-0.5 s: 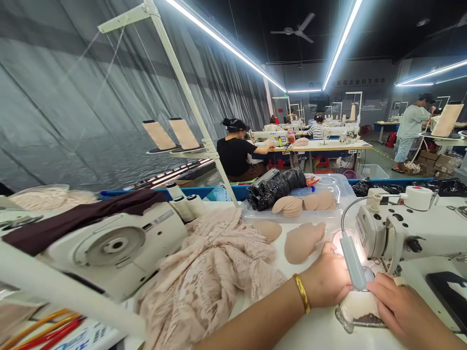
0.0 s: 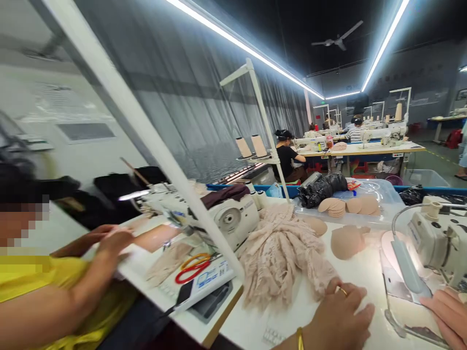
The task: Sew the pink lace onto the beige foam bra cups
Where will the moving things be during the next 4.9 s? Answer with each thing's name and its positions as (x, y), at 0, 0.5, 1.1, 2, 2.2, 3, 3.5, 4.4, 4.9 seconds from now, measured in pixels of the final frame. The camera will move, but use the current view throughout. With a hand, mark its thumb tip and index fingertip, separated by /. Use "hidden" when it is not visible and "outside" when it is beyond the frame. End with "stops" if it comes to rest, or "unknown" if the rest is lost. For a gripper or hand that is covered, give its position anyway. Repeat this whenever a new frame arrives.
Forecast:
pink lace piece: hidden outside outside (377, 343) outside outside outside (361, 274) (361, 275)
beige foam bra cup: hidden hidden hidden (349, 240) (354, 248) outside outside (391, 293) (396, 296)
left hand: (368, 327)/(367, 305) (359, 333)/(369, 333) (373, 318)/(360, 322) (350, 238)/(347, 242) (350, 250)/(346, 254) (391, 349)/(371, 335) outside/(385, 345) (392, 303)/(387, 310) (397, 303)/(394, 309)

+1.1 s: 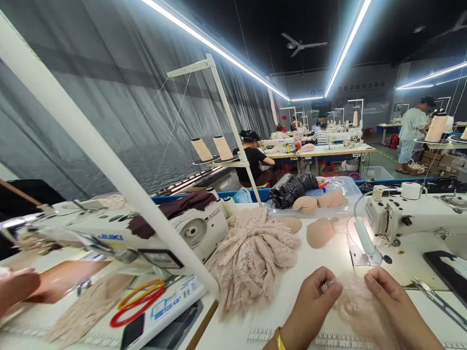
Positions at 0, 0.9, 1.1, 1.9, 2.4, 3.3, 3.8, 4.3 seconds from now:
pink lace piece: (356, 306) (349, 305) (353, 309) (362, 325) (360, 320) (334, 258) (334, 259) (347, 256)
beige foam bra cup: hidden (323, 232) (327, 236) (359, 314) (358, 313) (357, 267) (361, 267) (362, 267)
left hand: (344, 284)/(335, 292) (324, 230)/(321, 234) (324, 238)/(321, 243) (358, 302)/(344, 299) (353, 321)/(353, 302) (358, 274)/(355, 280) (362, 272)/(360, 278) (365, 271)/(359, 267)
right hand: (366, 272)/(370, 292) (366, 259)/(363, 271) (373, 261)/(369, 271) (388, 307)/(380, 279) (383, 300)/(361, 289) (381, 276)/(370, 278) (385, 274)/(370, 275) (385, 270)/(371, 269)

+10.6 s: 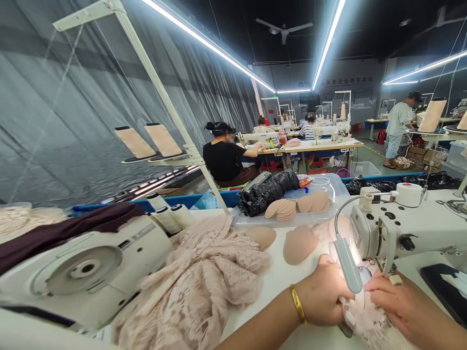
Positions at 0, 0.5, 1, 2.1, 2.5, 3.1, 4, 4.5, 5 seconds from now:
pink lace piece: (365, 316) (366, 314) (367, 307) (365, 293) (360, 294) (358, 290) (357, 287) (353, 281) (348, 269)
beige foam bra cup: (359, 306) (361, 306) (362, 300) (364, 301) (359, 301) (357, 297) (356, 293) (352, 287) (348, 271)
left hand: (350, 313)/(343, 311) (340, 304)/(342, 303) (343, 300)/(345, 298) (347, 337)/(351, 318) (340, 305)/(352, 306) (338, 292)/(347, 295) (340, 293)/(344, 297) (344, 294)/(350, 293) unknown

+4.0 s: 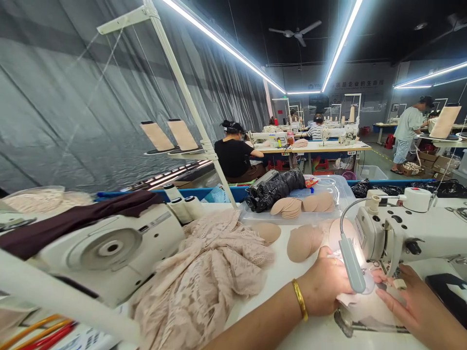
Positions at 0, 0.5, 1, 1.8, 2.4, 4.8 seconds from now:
pink lace piece: (359, 290) (355, 283) (350, 270) (343, 251) (341, 245) hidden
beige foam bra cup: (358, 296) (354, 289) (350, 273) (344, 253) (341, 248) hidden
right hand: (379, 291)/(371, 276) (382, 296)/(375, 283) (382, 303)/(372, 296) (377, 300)/(366, 298) (377, 294)/(364, 282) unknown

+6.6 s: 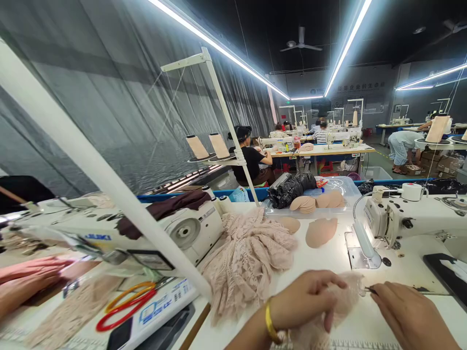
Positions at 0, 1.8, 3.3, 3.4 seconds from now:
pink lace piece: (332, 306) (349, 297) (352, 318) (348, 299)
metal thread snips: (374, 292) (414, 287) hidden hidden
beige foam bra cup: hidden hidden (347, 302) (346, 277)
right hand: (376, 301)/(374, 302) (357, 270)/(361, 286) (371, 280)/(364, 287) (370, 271)/(354, 269)

